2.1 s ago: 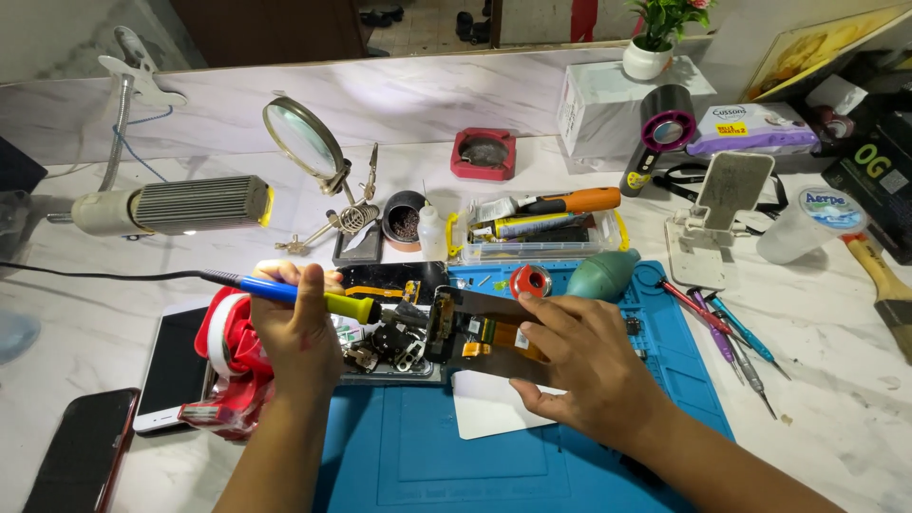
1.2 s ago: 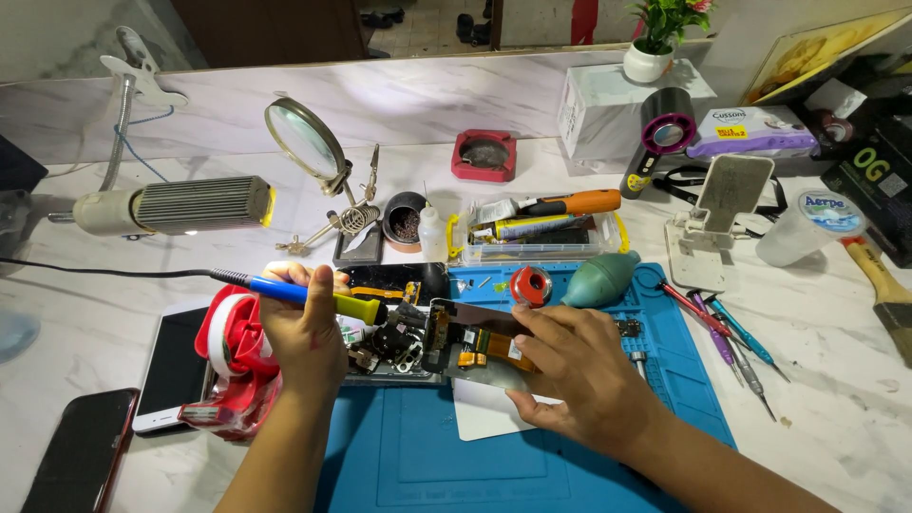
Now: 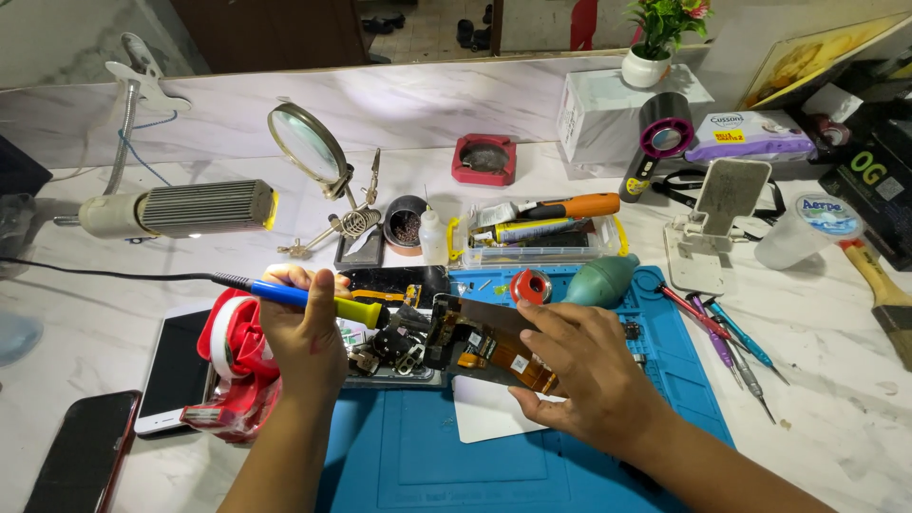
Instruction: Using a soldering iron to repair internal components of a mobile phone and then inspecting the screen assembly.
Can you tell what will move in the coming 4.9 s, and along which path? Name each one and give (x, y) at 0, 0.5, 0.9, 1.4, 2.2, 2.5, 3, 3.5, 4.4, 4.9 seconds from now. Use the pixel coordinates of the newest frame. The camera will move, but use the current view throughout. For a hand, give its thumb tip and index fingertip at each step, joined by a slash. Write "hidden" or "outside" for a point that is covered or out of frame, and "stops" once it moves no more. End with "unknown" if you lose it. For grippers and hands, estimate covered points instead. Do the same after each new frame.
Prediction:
blue and yellow soldering iron: (328, 305) (329, 302) (322, 300) (324, 300) (331, 302) (338, 301) stops
phone screen panel: (502, 346) (506, 345) (527, 370) (523, 380) (523, 371) (527, 361) (532, 324) (501, 320) (475, 378) (466, 365)
orange flex cable: (499, 353) (501, 361) (525, 378) (523, 386) hidden hidden (518, 343) (491, 339) (465, 342) (459, 345)
left hand: (323, 274)/(307, 288) (327, 271)/(309, 286) (315, 262)/(301, 279) (319, 264)/(304, 277) (329, 266)/(314, 277) (337, 268)/(324, 276) (351, 266)/(335, 275) (345, 271)/(326, 277) stops
right hand: (511, 386)/(527, 341) (522, 389)/(518, 330) (553, 402)/(543, 365) (543, 405)/(556, 384) (546, 348)/(559, 361) (548, 337)/(562, 358) (533, 345)/(543, 371) (500, 342)/(490, 347) (484, 345)/(476, 345) (450, 376)/(442, 378)

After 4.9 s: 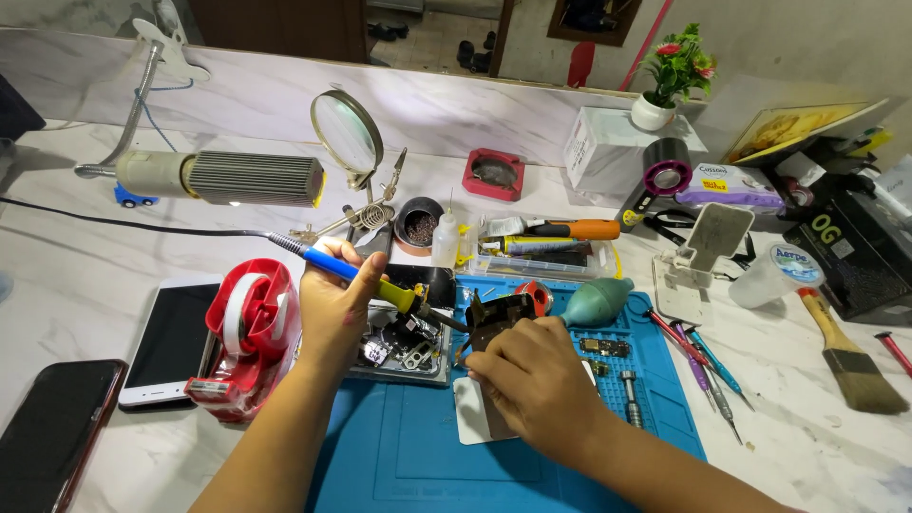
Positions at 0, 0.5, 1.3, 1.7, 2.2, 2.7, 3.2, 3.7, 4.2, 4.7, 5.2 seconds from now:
phone screen panel: (499, 356) (504, 375) (484, 373) (494, 382) (502, 383) stops
orange flex cable: (491, 337) (486, 339) (465, 373) (455, 389) (524, 341) (504, 385) (505, 382) (510, 383) (519, 404) (523, 346) (529, 353)
left hand: (379, 258)/(356, 265) (378, 259)/(354, 264) (374, 259)/(350, 264) (361, 252)/(336, 261) (365, 254)/(352, 257) (375, 260)/(361, 254) (395, 272)/(383, 260) (390, 270)/(378, 258) stops
right hand: (477, 367)/(471, 368) (504, 346)/(497, 341) (480, 369)/(473, 368) (485, 382)/(480, 374) (550, 355)/(535, 341) (535, 368)/(528, 375) (536, 365)/(528, 370) (541, 354)/(535, 361) (533, 375)/(528, 386) (560, 340)/(562, 345) (573, 356)/(570, 359)

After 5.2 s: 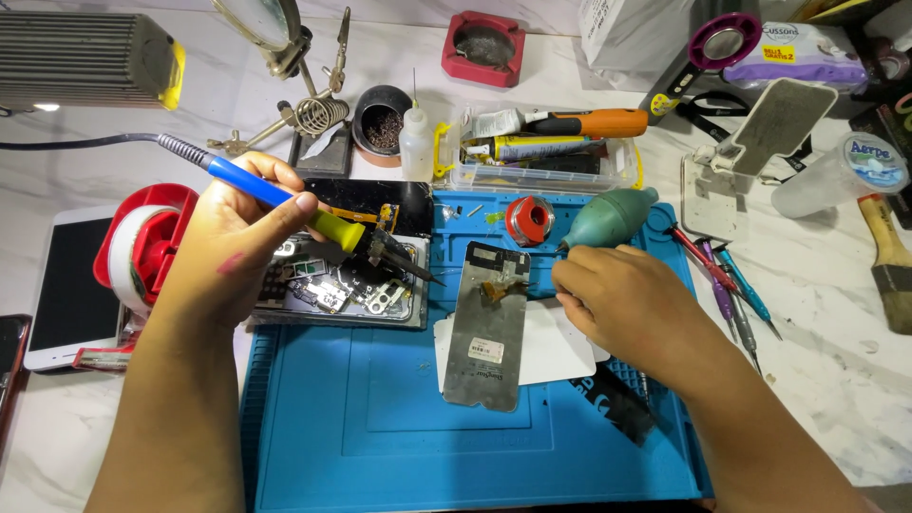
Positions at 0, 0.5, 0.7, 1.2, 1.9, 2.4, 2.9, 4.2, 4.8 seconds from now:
blue and yellow soldering iron: (305, 215) (298, 211) (296, 210) (299, 212) (296, 212) (298, 212) (291, 210) (284, 210) (282, 209)
left hand: (313, 198)/(303, 180) (306, 194)/(289, 184) (302, 191)/(291, 183) (305, 192)/(294, 187) (303, 191)/(291, 184) (305, 191)/(290, 186) (298, 190)/(287, 182) (294, 186)/(279, 177) (290, 188)/(277, 179)
right hand: (569, 292)/(565, 296) (566, 306)/(579, 308) (566, 310)/(583, 317) (562, 308)/(578, 315) stops

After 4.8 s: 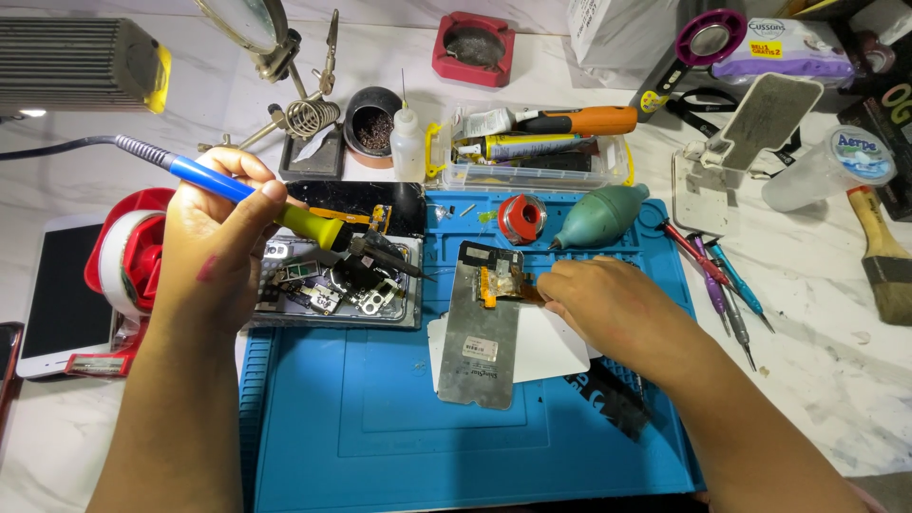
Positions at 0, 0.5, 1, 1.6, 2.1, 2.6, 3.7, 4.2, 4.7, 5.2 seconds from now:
phone screen panel: (480, 325) (480, 325) (480, 325) (480, 325) (480, 325) (480, 325) (480, 325) (479, 322) (483, 306) (600, 218)
orange flex cable: (514, 288) (514, 288) (514, 288) (513, 288) (514, 288) (514, 288) (538, 294) (554, 289) stops
left hand: (279, 190)/(266, 181) (278, 189)/(266, 182) (282, 189)/(266, 177) (280, 188)/(264, 176) (278, 187)/(262, 175) (278, 188)/(261, 176) (274, 185)/(258, 176) (275, 184)/(261, 180) (273, 184)/(258, 178) (268, 183)/(248, 174)
right hand: (553, 306)/(569, 313) (553, 306)/(570, 313) (552, 305)/(570, 314) (552, 306)/(569, 313) (552, 306)/(569, 313) (554, 304)/(570, 314) (600, 315)/(580, 307) (492, 410)/(492, 364) (516, 390)/(510, 380) (711, 205)/(703, 200)

